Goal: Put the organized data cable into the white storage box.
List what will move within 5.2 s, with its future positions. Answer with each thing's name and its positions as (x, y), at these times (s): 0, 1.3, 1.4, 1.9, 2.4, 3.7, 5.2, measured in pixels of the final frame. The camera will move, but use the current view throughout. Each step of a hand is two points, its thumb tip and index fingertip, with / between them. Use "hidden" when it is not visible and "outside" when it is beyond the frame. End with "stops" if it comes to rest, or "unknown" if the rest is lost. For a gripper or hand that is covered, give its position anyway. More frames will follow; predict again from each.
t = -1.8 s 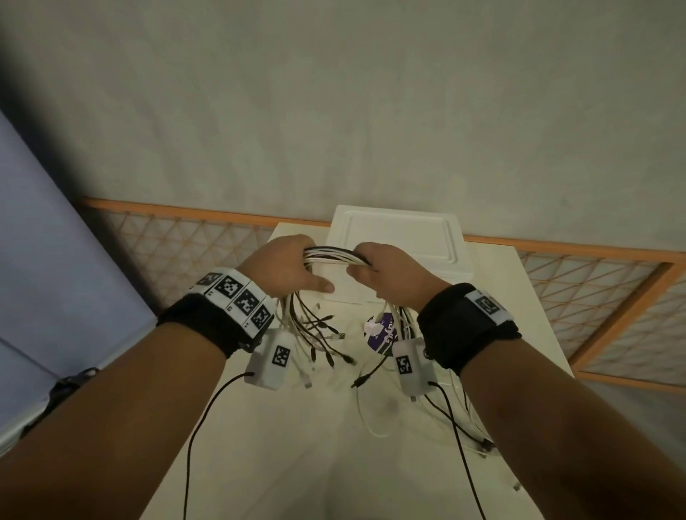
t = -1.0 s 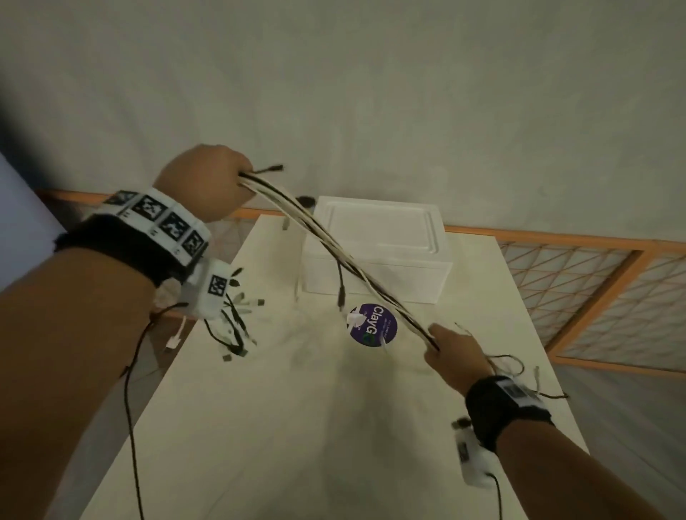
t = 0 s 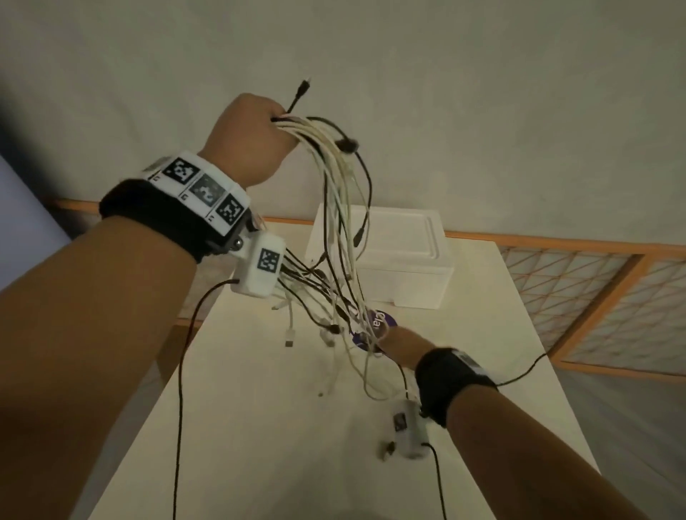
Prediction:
bundle of black and white data cables: (333, 177) (340, 239) (334, 255) (318, 269) (318, 312) (286, 389) (276, 378)
left hand: (295, 133)/(288, 151) (330, 239)/(326, 245) (330, 255)/(328, 259) (325, 273)/(292, 269) (305, 273)/(305, 288) (308, 338)/(300, 352) (303, 345)/(296, 342)
right hand: (367, 337)/(372, 346) (333, 257)/(323, 172) (334, 268)/(313, 201) (334, 271)/(341, 275) (329, 337)/(336, 331) (249, 274)/(237, 275) (256, 274)/(245, 290)

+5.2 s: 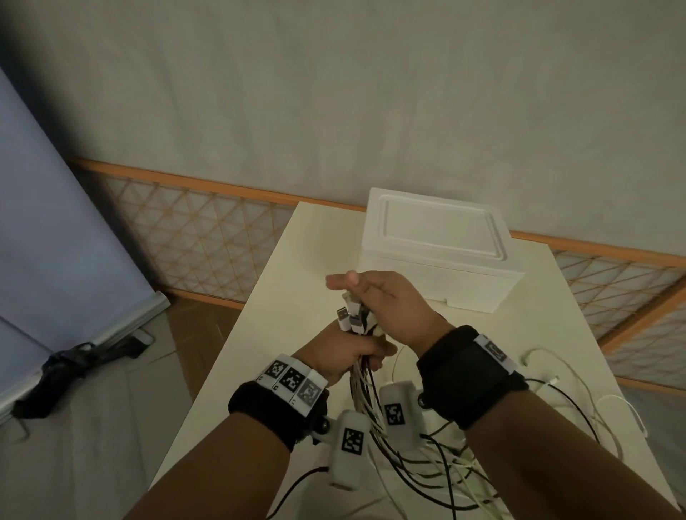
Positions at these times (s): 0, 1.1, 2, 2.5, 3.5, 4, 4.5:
bundle of black and white data cables: (363, 388) (367, 391) (368, 383) (386, 396) (383, 379) (380, 387) (381, 384)
left hand: (391, 351)/(389, 349) (385, 339)/(389, 355) (361, 303)/(361, 296) (375, 318)/(367, 305) (323, 274)/(324, 268) (337, 310)/(345, 304) (331, 290)/(333, 294)
right hand: (351, 269)/(327, 283) (332, 307)/(338, 324) (337, 339)/(329, 319) (327, 338)/(329, 329) (342, 328)/(351, 323) (337, 333)/(343, 328) (334, 322)/(339, 317)

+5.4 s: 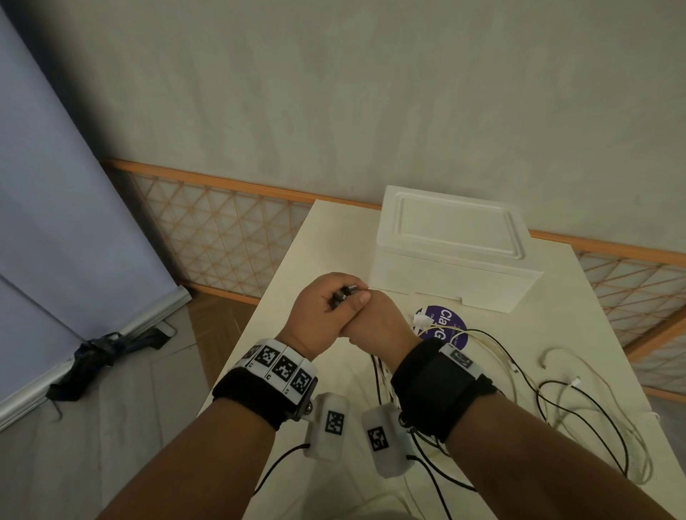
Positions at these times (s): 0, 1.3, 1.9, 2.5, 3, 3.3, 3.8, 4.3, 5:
bundle of black and white data cables: (382, 380) (359, 374) (356, 384) (355, 382) (353, 359) (371, 369) (347, 325) (352, 315) (366, 327)
left hand: (367, 292)/(368, 287) (370, 302)/(371, 311) (365, 319)/(371, 332) (379, 345)/(380, 345) (348, 266)/(357, 278) (354, 275)/(367, 308) (286, 234)/(299, 263) (355, 253)/(363, 283) (304, 248)/(292, 274)
right hand: (335, 319)/(330, 318) (313, 329)/(328, 276) (322, 295)/(311, 283) (314, 288)/(325, 313) (328, 319)/(337, 325) (332, 328)/(332, 324) (401, 397)/(407, 390) (336, 327)/(335, 308) (427, 366)/(433, 368)

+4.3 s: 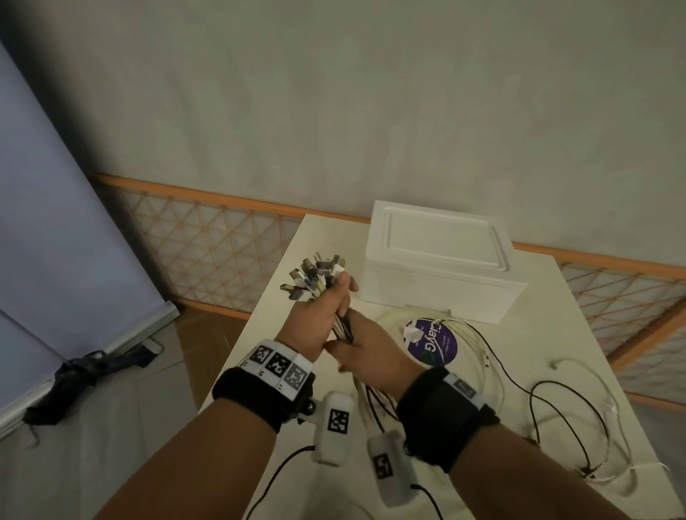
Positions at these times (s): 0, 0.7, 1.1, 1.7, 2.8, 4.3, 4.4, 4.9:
bundle of black and white data cables: (343, 330) (357, 341) (366, 361) (346, 337) (342, 328) (350, 300) (341, 312) (347, 336)
left hand: (345, 269)/(353, 298) (294, 264)/(283, 291) (336, 282)/(344, 286) (335, 269)/(340, 278) (308, 219)/(314, 234) (334, 215)/(332, 250) (322, 219)/(323, 245) (297, 216)/(311, 229)
right hand: (327, 342)/(326, 323) (417, 379)/(424, 381) (358, 340)/(354, 322) (351, 361)/(355, 354) (369, 368)/(388, 309) (340, 312)/(339, 291) (345, 338)/(330, 307) (414, 332)/(412, 326)

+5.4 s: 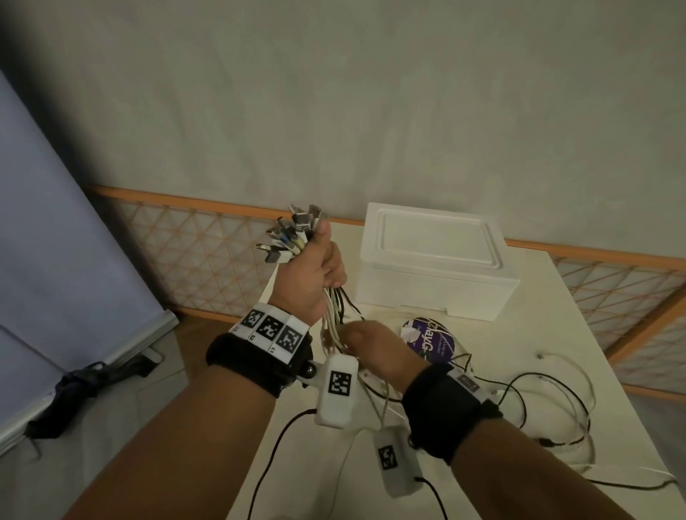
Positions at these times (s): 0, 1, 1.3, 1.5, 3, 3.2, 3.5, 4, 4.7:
bundle of black and white data cables: (334, 316) (341, 334) (336, 339) (340, 333) (344, 378) (344, 381) (345, 374) (338, 381) (338, 348)
left hand: (324, 214)/(318, 265) (287, 230)/(287, 270) (316, 241)/(313, 276) (320, 241)/(319, 275) (335, 342)/(353, 315) (361, 331)/(372, 318) (353, 314)/(353, 300) (342, 319)/(336, 307) (336, 278)/(330, 310)
right hand: (336, 330)/(334, 347) (395, 339)/(390, 349) (343, 328)/(331, 336) (354, 363)/(350, 329) (317, 310)/(307, 295) (317, 305)/(307, 263) (312, 292)/(305, 299) (295, 321)/(288, 287) (315, 365)/(314, 320)

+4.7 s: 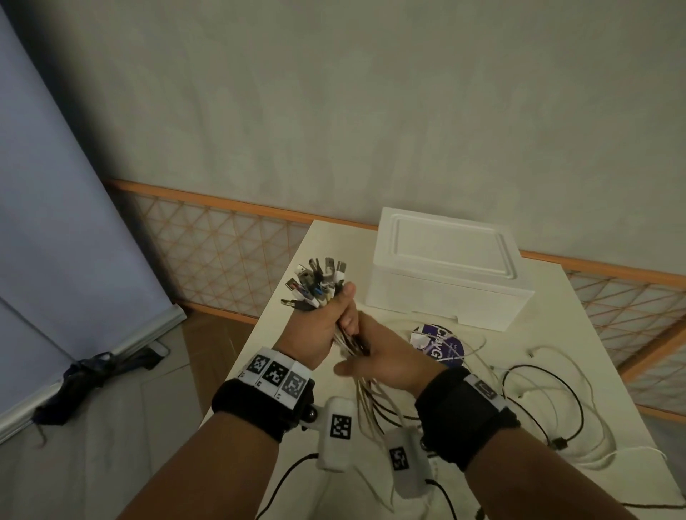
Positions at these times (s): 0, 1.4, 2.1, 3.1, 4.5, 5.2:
bundle of black and white data cables: (354, 350) (355, 367) (358, 378) (354, 371) (371, 315) (349, 346)
left hand: (354, 280)/(348, 311) (364, 317)/(354, 322) (379, 319)/(376, 330) (382, 309)/(363, 322) (243, 231)/(251, 260) (249, 251)/(255, 280)
right hand: (330, 365)/(329, 321) (341, 295)/(337, 282) (310, 299)/(298, 291) (336, 246)/(317, 239) (490, 378)/(486, 326) (533, 385)/(529, 325)

